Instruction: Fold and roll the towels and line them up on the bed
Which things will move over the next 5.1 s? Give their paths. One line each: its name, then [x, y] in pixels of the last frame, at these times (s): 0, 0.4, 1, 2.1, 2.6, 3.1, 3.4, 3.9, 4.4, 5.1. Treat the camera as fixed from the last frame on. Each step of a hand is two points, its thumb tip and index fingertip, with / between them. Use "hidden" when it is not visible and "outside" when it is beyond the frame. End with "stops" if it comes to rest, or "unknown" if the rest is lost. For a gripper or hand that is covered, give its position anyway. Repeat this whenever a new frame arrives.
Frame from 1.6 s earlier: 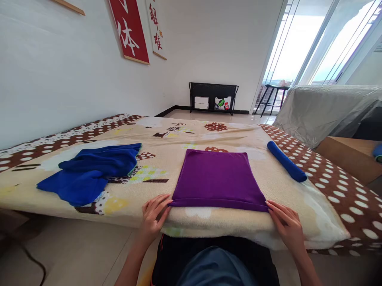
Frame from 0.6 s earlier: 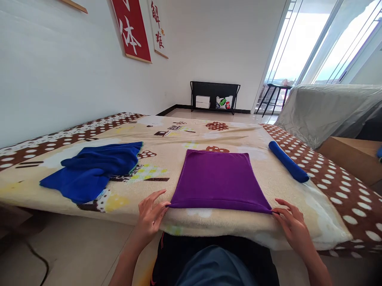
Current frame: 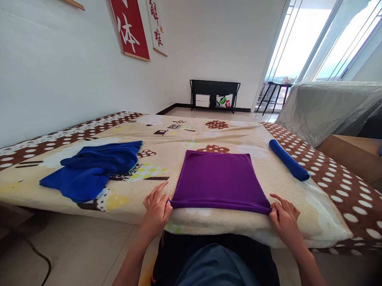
left hand: [168, 202]/[171, 205] [198, 200]/[206, 195] [220, 210]/[227, 198] [195, 197]/[197, 188] [221, 200]/[223, 189] [182, 199]/[187, 189] [177, 206]/[185, 197] [173, 199]/[179, 193] [168, 206]/[174, 198] [219, 206]/[226, 195]
right hand: [273, 209]/[270, 209] [248, 206]/[241, 199] [230, 212]/[224, 198] [251, 203]/[254, 191] [226, 200]/[223, 190] [260, 204]/[261, 192] [265, 211]/[261, 201] [270, 207]/[267, 199] [277, 213]/[273, 210] [229, 205]/[222, 196]

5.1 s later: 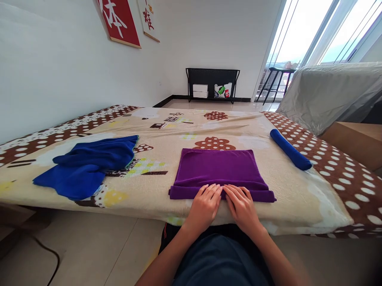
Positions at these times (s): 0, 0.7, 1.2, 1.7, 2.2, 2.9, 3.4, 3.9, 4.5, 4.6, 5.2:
left hand: [219, 199]/[226, 188] [209, 193]/[215, 184] [193, 185]/[194, 178] [229, 190]/[230, 180] [201, 185]/[201, 177] [236, 189]/[234, 180] [236, 191]/[240, 182] [238, 189]/[239, 180] [186, 184]/[187, 175] [180, 186]/[181, 178] [220, 184]/[222, 176]
right hand: [229, 198]/[222, 189] [240, 196]/[236, 187] [256, 189]/[257, 182] [234, 189]/[233, 183] [261, 188]/[263, 182] [253, 188]/[254, 182] [241, 187]/[240, 180] [240, 185]/[234, 178] [270, 191]/[266, 181] [274, 196]/[270, 184] [227, 187]/[221, 178]

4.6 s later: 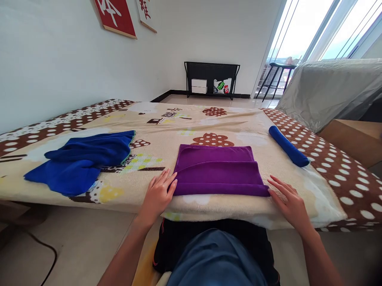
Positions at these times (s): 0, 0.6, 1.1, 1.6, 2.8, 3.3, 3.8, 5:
left hand: [177, 182]/[178, 174] [217, 181]/[220, 173] [178, 162]/[180, 161] [187, 148]/[185, 149] [185, 144]/[183, 145] [202, 149]/[206, 139] [205, 155]/[203, 147] [167, 175]/[170, 168]
right hand: [271, 192]/[267, 181] [225, 183]/[218, 174] [252, 160]/[250, 161] [245, 150]/[248, 148] [248, 143]/[248, 141] [229, 145]/[230, 143] [222, 155]/[222, 147] [272, 183]/[267, 172]

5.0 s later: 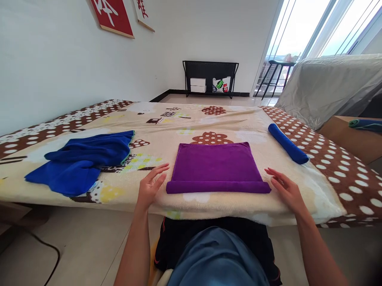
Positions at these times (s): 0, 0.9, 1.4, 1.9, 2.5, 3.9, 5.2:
left hand: [167, 174]/[170, 167] [171, 189]/[174, 182] [170, 192]/[172, 187] [169, 197]/[171, 196] [189, 193]/[199, 181] [217, 189]/[220, 181] [218, 181]/[219, 172]
right hand: [271, 180]/[267, 169] [264, 191]/[260, 183] [266, 192]/[263, 187] [271, 191]/[267, 193] [249, 191]/[244, 181] [227, 187]/[224, 180] [231, 164]/[234, 157]

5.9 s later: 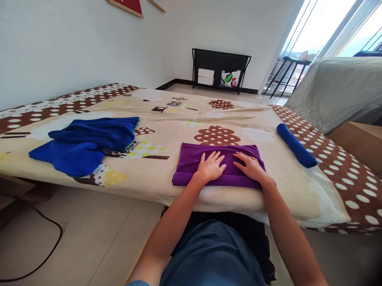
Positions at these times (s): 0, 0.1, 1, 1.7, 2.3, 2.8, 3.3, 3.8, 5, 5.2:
left hand: [225, 165]/[225, 157] [219, 160]/[214, 151] [194, 157]/[194, 149] [197, 159]/[199, 150] [198, 156]/[196, 147] [192, 185]/[201, 178] [179, 180]/[190, 174] [171, 178]/[178, 177] [198, 159]/[197, 152] [193, 163]/[196, 157]
right hand: [234, 162]/[233, 155] [240, 158]/[242, 151] unknown

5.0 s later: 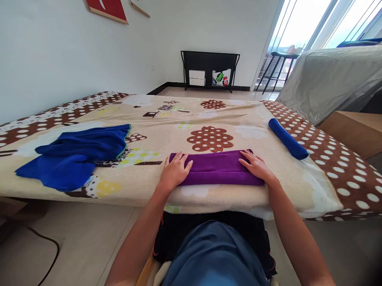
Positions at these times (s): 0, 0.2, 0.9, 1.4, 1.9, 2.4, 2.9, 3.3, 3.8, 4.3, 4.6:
purple towel: [215, 168] [215, 169] [213, 164] [212, 162] stops
left hand: [191, 162]/[190, 155] [186, 166]/[188, 160] [171, 174]/[178, 169] [197, 168]/[203, 159] [212, 169]/[214, 158] [209, 164]/[211, 157] [203, 161]/[200, 157] [199, 160]/[196, 156] [178, 169]/[182, 160] [172, 168]/[176, 159] [172, 168]/[176, 159]
right hand: [241, 159]/[240, 153] [249, 161]/[250, 155] [252, 176]/[246, 170] [233, 173]/[225, 159] [216, 169]/[214, 157] [219, 164]/[218, 158] [233, 157]/[233, 154] [236, 156]/[236, 153] [248, 168]/[244, 157] [252, 171]/[248, 159] [253, 170]/[248, 159]

